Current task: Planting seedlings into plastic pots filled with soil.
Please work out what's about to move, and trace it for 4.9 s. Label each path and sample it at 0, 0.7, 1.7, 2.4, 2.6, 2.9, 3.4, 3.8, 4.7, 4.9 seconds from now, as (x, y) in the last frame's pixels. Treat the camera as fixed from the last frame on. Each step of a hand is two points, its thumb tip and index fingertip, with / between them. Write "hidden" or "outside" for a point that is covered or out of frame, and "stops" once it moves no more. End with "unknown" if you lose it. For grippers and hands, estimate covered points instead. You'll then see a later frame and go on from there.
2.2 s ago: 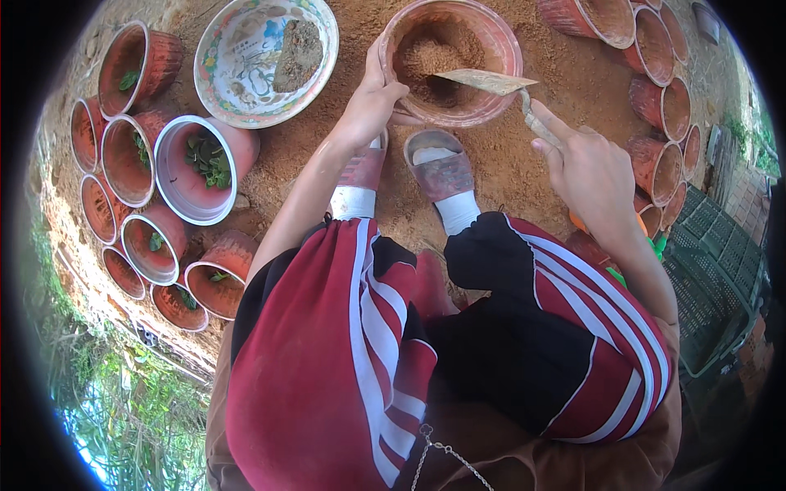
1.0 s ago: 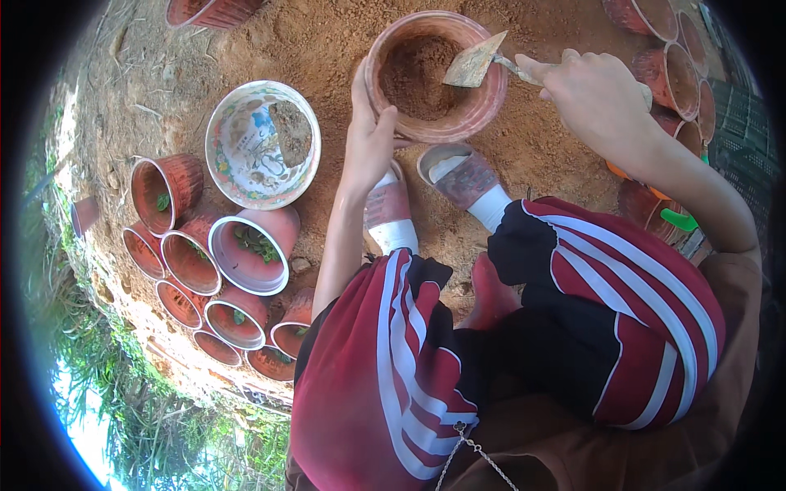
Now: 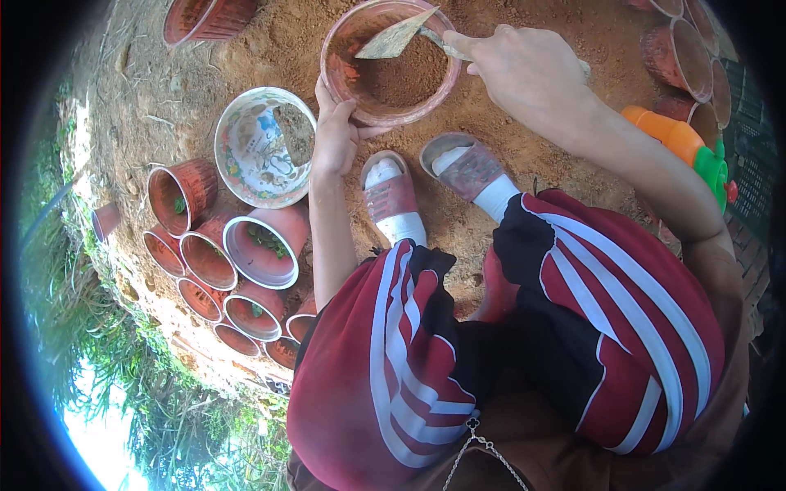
right hand: (484, 60)/(474, 46) (484, 56)/(462, 36) (486, 55)/(459, 34) (473, 59)/(451, 40) (487, 67)/(458, 44) (487, 64)/(457, 41) (491, 67)/(458, 42) (490, 61)/(462, 40) (504, 68)/(467, 35) (493, 75)/(463, 33)

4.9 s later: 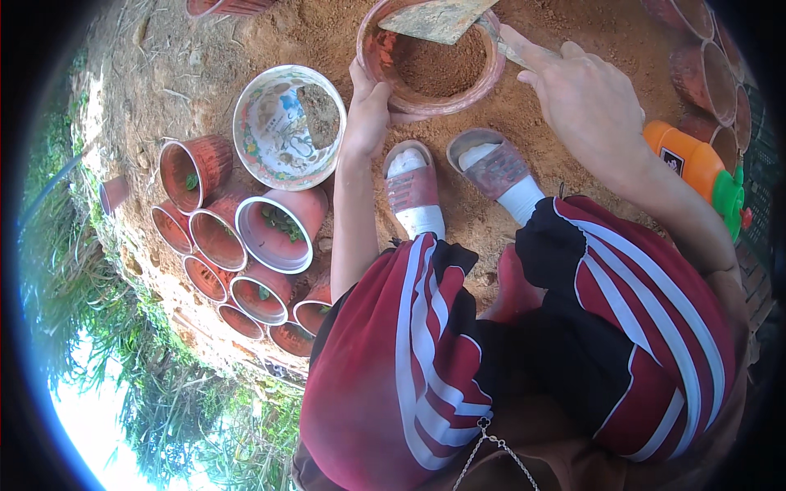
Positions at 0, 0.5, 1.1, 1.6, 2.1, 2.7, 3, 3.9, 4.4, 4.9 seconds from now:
terracotta-colored plastic pot with soil: (431, 50) (432, 50) (433, 51) (435, 48) (447, 53) (447, 54) (449, 57) (412, 63) (416, 62) (418, 67)
metal hand trowel: (478, 23) (485, 26) (477, 48) (481, 26) (476, 37) (483, 29) (480, 35) (463, 59) (433, 44) outside
left hand: (389, 84)/(375, 47) (391, 86)/(383, 54) (391, 87)/(379, 51) (403, 88)/(390, 55) (429, 97)/(408, 71) (389, 56)/(389, 31) (398, 76)/(395, 45) (386, 102)/(365, 81) (405, 108)/(366, 80) (384, 118)/(349, 85)
right hand: (535, 76)/(508, 30) (544, 79)/(517, 37) (538, 88)/(509, 51) (540, 79)/(519, 39) (538, 80)/(518, 51) (554, 80)/(532, 47) (550, 87)/(530, 54) (532, 92)/(526, 80) (510, 77)/(497, 47) (611, 49)/(633, 81)

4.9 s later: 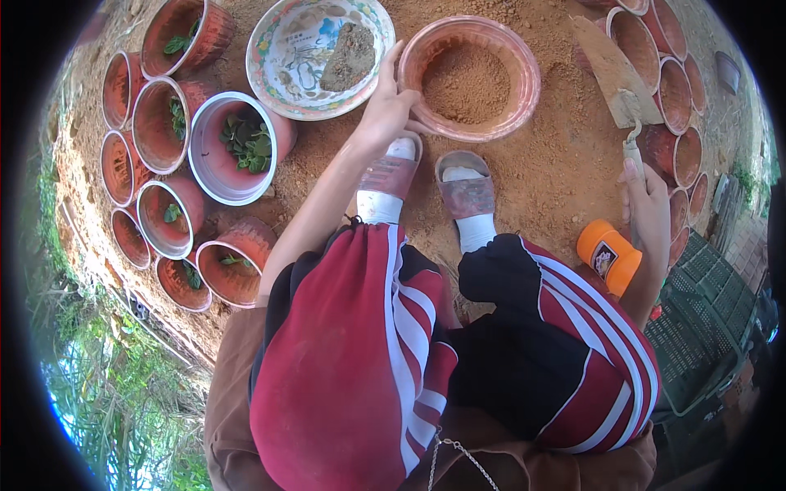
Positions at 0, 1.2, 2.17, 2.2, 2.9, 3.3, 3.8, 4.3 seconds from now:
terracotta-colored plastic pot with soil: (469, 79) (484, 85) stops
metal hand trowel: (628, 104) (540, 160) stops
small green seedling: hidden hidden hidden hidden hidden hidden (328, 65) (503, 70)
left hand: (410, 99)/(399, 51) (428, 86)/(428, 32) (436, 92)/(433, 57) (431, 91)/(429, 58) (219, 127)/(216, 129) (244, 138)/(240, 136) (285, 74)/(302, 84) (477, 71)/(476, 75)
right hand: (622, 159)/(622, 185) (460, 99)/(462, 88) (490, 95)/(477, 84) (491, 97)/(478, 85) (507, 93)/(501, 90) (514, 99)/(510, 89) (455, 113)/(444, 75) (496, 74)/(495, 70)

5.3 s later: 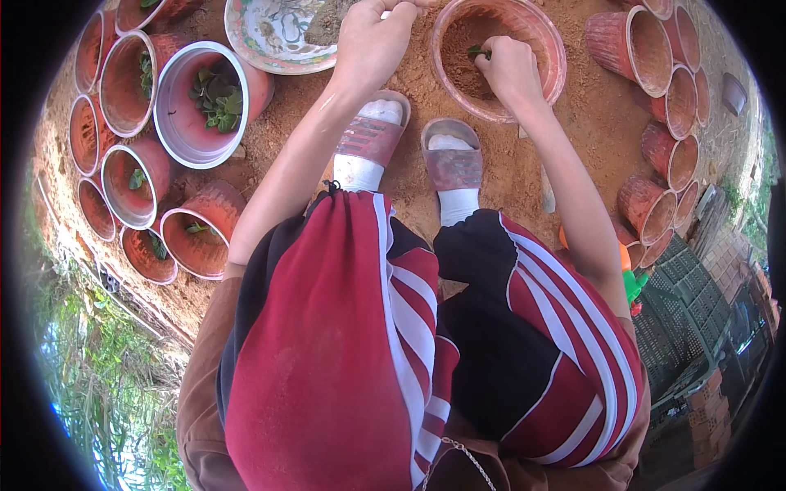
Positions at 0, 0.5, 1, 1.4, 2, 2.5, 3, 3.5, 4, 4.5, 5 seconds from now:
small green seedling: (478, 52) (483, 58) (480, 58) (480, 59) (476, 58) (477, 59) (486, 68) (474, 56) (481, 56) hidden hidden
left hand: (407, 13)/(427, 5) (412, 15)/(418, 7) (500, 101)/(479, 94) (503, 102)/(470, 88) (503, 103)/(471, 84) (496, 102)/(469, 83) (497, 35)/(482, 35) (491, 39)/(471, 45) (499, 35)/(478, 38) (454, 4)/(435, 7) (457, 7)/(441, 11)
right hand: (480, 59)/(492, 57) (495, 50)/(501, 39) (487, 37)/(480, 41) (487, 47)/(478, 44) (480, 48)/(477, 52) (489, 47)/(486, 49) (503, 85)/(490, 88) (485, 83)/(472, 84) (478, 85)/(470, 86) (445, 50)/(436, 47) (450, 46)/(441, 44)

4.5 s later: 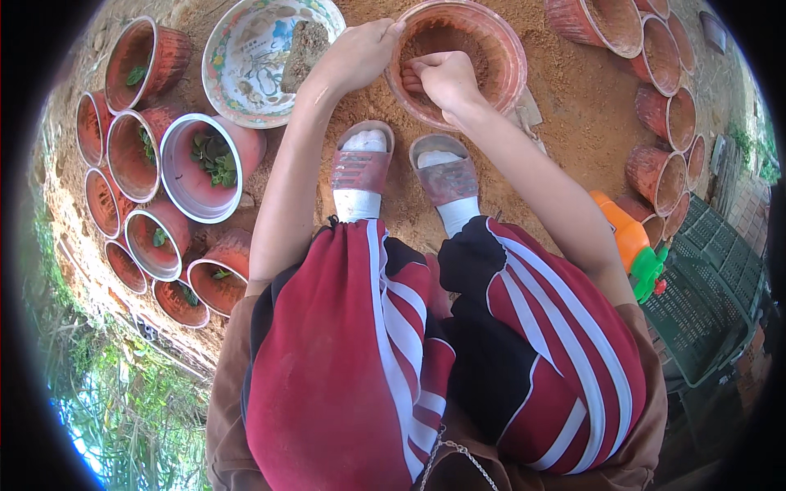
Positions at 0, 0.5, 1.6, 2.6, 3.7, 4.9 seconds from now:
terracotta-colored plastic pot with soil: (456, 65) (456, 68) (447, 65) (444, 68) (438, 67) (446, 68)
orange and green pump sprayer: (628, 241) (628, 241) (628, 241) (628, 241) (614, 239) (513, 164)
left hand: (399, 26)/(388, 32) (402, 28)/(394, 34) (399, 94)/(404, 110) (399, 97)/(399, 112) (385, 92)/(395, 110) (403, 91)/(404, 108)
right hand: (410, 70)/(402, 70) (413, 65)/(406, 65) (413, 38)/(404, 41) (427, 85)/(421, 85) (676, 266)/(656, 252) (579, 154)/(565, 200)

